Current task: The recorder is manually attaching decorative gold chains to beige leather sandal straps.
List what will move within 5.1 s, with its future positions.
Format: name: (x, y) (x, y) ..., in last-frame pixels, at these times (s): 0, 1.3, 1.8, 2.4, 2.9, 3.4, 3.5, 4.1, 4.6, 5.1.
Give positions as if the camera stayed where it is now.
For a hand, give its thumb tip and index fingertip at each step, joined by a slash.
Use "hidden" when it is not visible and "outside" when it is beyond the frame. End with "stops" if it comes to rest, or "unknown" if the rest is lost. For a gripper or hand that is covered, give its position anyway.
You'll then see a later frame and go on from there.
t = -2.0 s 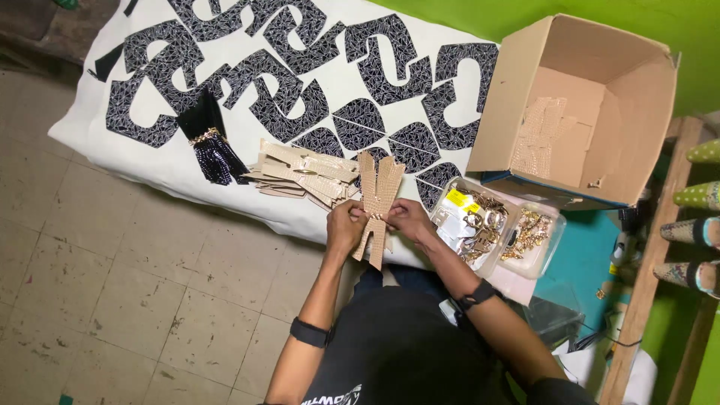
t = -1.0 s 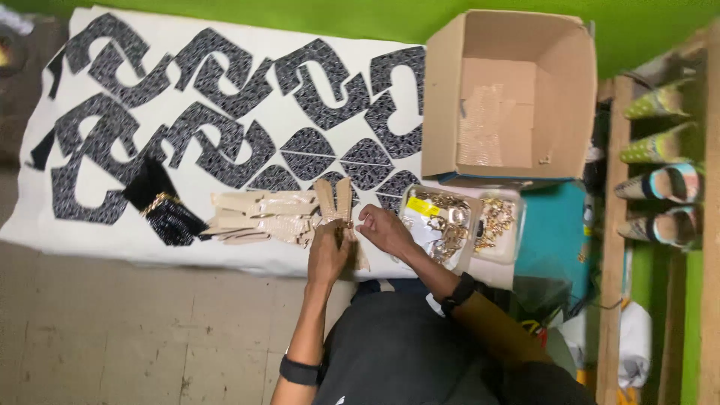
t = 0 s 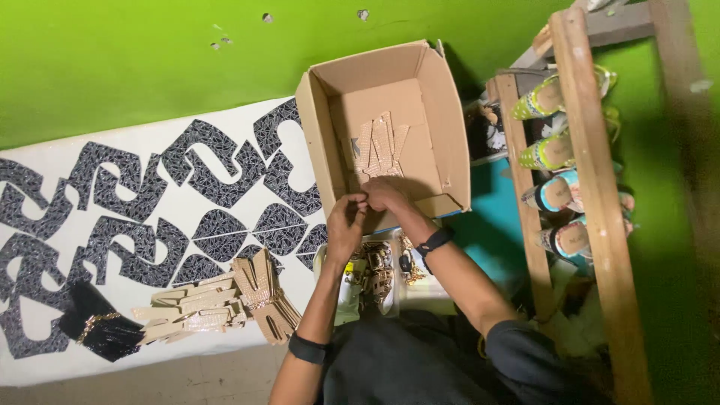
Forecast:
beige leather sandal strap: (381, 155) (400, 141) (409, 266) (367, 311) (370, 315) (354, 316) (351, 316) (343, 329) (338, 351) (318, 361)
left hand: (362, 210)/(363, 197) (373, 248)/(372, 241) (385, 241)/(392, 232) (367, 315)/(364, 283) (368, 319)/(368, 293) (355, 320)/(355, 296) (353, 321)/(353, 298) (344, 330)/(345, 307) (338, 350)/(344, 331) (320, 361)/(324, 333)
right hand: (374, 202)/(371, 198) (381, 166)/(391, 153) (400, 299)/(397, 294) (430, 282)/(427, 278) (435, 282)/(433, 275) (433, 274)/(428, 267) (433, 273)/(426, 259) (441, 262)/(439, 256) (435, 275)/(432, 260) (438, 270)/(438, 260)

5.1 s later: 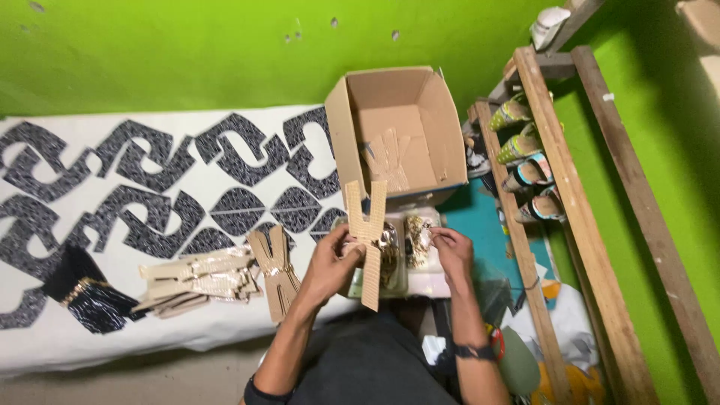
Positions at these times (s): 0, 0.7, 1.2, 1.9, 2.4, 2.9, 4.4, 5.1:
beige leather sandal strap: (367, 234) (405, 245) (405, 247) (407, 253) (407, 256) (409, 256) (413, 253) (286, 249)
small gold chain: (429, 231) (396, 259) (395, 268) (398, 273) (400, 270) (401, 265) (403, 264) (284, 257)
left hand: (362, 248)/(364, 230) (398, 270)/(397, 233) (397, 278)/(396, 240) (404, 287)/(403, 257) (401, 281)/(399, 258) (404, 279)/(403, 258) (402, 273)/(398, 237) (271, 261)/(265, 252)
right hand: (432, 237)/(431, 229) (418, 276)/(431, 266) (417, 283)/(429, 273) (422, 288)/(433, 280) (423, 290)/(437, 283) (438, 276)/(451, 252) (424, 270)/(435, 227) (290, 255)/(290, 241)

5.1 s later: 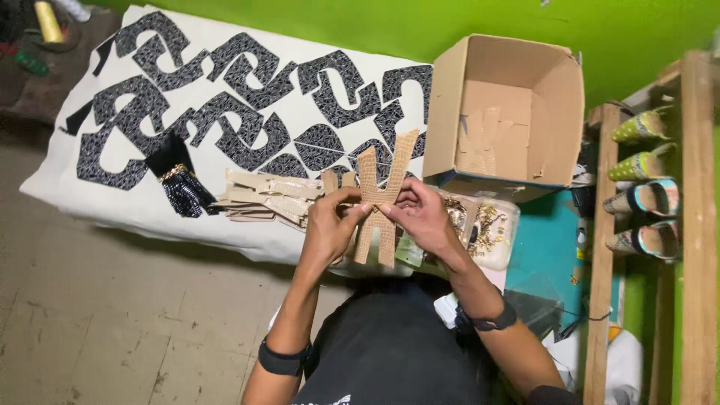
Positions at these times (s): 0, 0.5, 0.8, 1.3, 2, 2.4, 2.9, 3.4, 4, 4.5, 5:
beige leather sandal strap: (378, 200) (346, 213) (347, 211) (347, 210) (346, 222) stops
small gold chain: (376, 207) (344, 217) (346, 214) (346, 218) stops
beige leather sandal strap: (481, 144) (481, 144) (481, 144) (481, 144) (481, 144) (481, 144) (477, 147) (648, 64) (599, 161) (538, 166) (569, 179)
left hand: (368, 206)/(362, 196) (337, 215)/(328, 209) (338, 213)/(331, 205) (344, 214)/(338, 215) (471, 157)/(477, 160) (480, 163)/(484, 153) (470, 161)/(471, 157) (543, 125)/(517, 107) (500, 191)/(494, 194) (471, 223)/(475, 206) (488, 235)/(487, 200)
right hand: (385, 207)/(388, 194) (347, 217)/(353, 211) (345, 214)/(354, 207) (349, 214)/(357, 213) (515, 182)/(513, 176) (469, 188)/(463, 187) (452, 193)/(450, 194) (543, 140)/(541, 126) (522, 229)/(513, 226) (495, 261)/(499, 235) (512, 252)/(508, 240)

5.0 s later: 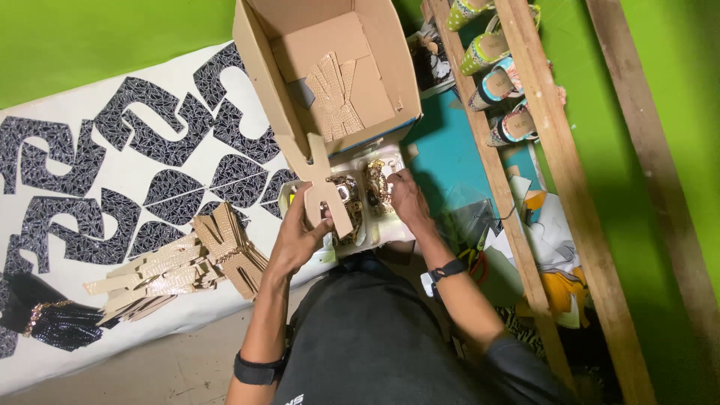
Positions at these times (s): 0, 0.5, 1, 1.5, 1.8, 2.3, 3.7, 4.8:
beige leather sandal strap: (318, 183) (333, 180) (321, 183) (323, 186) (319, 185) (314, 187) (269, 249) (355, 377)
small gold chain: hidden hidden hidden hidden hidden hidden (319, 244) (349, 361)
left hand: (332, 222)/(318, 185) (332, 202)/(336, 199) (320, 201)/(312, 182) (323, 203)/(316, 185) (319, 202)/(314, 185) (315, 202)/(310, 185) (287, 239)/(300, 228) (355, 395)/(335, 347)
right hand: (395, 190)/(388, 181) (387, 200)/(380, 187) (396, 174)/(392, 165) (390, 191)/(389, 184) (388, 188)/(380, 181) (380, 199)/(379, 194) (335, 249)/(332, 238) (375, 362)/(386, 337)

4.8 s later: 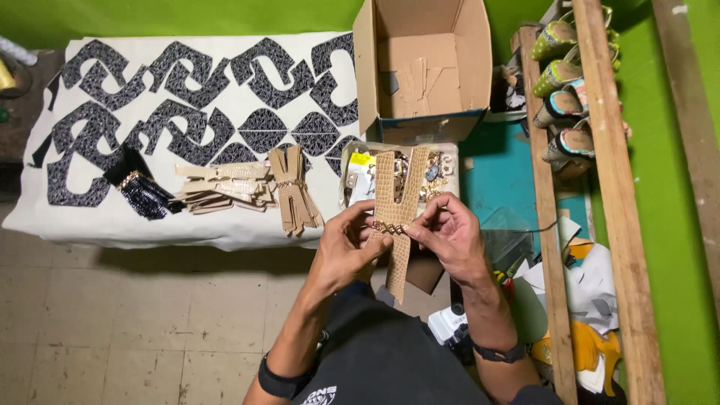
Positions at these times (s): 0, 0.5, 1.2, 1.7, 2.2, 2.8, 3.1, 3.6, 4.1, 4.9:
beige leather sandal strap: (396, 217) (392, 255) (290, 182) (289, 172) (286, 172) (300, 179) stops
small gold chain: (388, 227) (387, 262) (292, 187) (291, 177) (288, 177) (298, 177) stops
beige leather sandal strap: (417, 90) (417, 90) (417, 90) (417, 90) (417, 90) (417, 90) (417, 90) (417, 90) (424, 78) (390, 139)
left hand: (388, 241)/(384, 204) (387, 269)/(379, 253) (278, 184)/(275, 179) (276, 165)/(272, 165) (278, 170)/(271, 165) (316, 130)/(320, 128) (386, 98)/(385, 96) (406, 96)/(403, 94) (402, 88)/(399, 92) (388, 121)/(391, 119)
right hand: (411, 231)/(425, 217) (400, 267)/(399, 242) (295, 183)/(297, 173) (293, 172)/(300, 164) (286, 167)/(296, 157) (361, 144)/(367, 139) (427, 94)/(429, 96) (417, 130)/(415, 132) (425, 83)/(421, 78) (443, 174)/(438, 171)

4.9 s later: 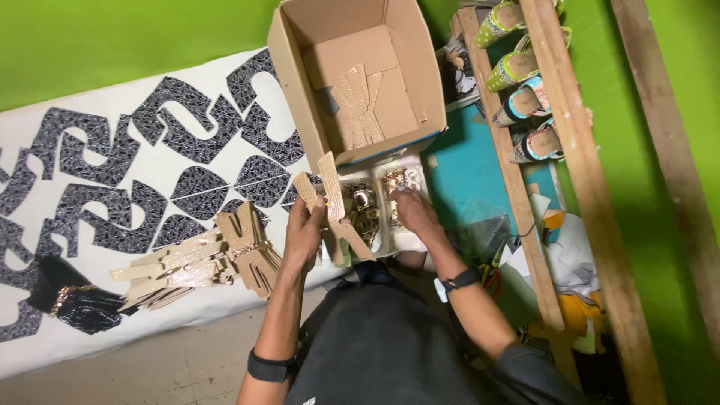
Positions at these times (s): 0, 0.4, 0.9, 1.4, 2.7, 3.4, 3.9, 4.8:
beige leather sandal strap: (331, 211) (345, 228) (353, 191) (374, 171) (388, 193) stops
small gold chain: hidden hidden hidden (412, 181) (388, 212) (385, 214) (387, 215) (387, 220)
left hand: (322, 200)/(326, 189) (349, 239)/(335, 203) (350, 200)/(345, 184) (371, 197)/(356, 165) (387, 225)/(371, 184) (385, 225)/(371, 186) (388, 232)/(373, 188) (387, 230)/(370, 192)
right hand: (400, 203)/(394, 199) (397, 199)/(392, 191) (407, 198)/(404, 187) (436, 184)/(428, 175) (417, 211)/(420, 198) (416, 213)/(423, 201) (415, 213)/(422, 201) (411, 216)/(419, 209)

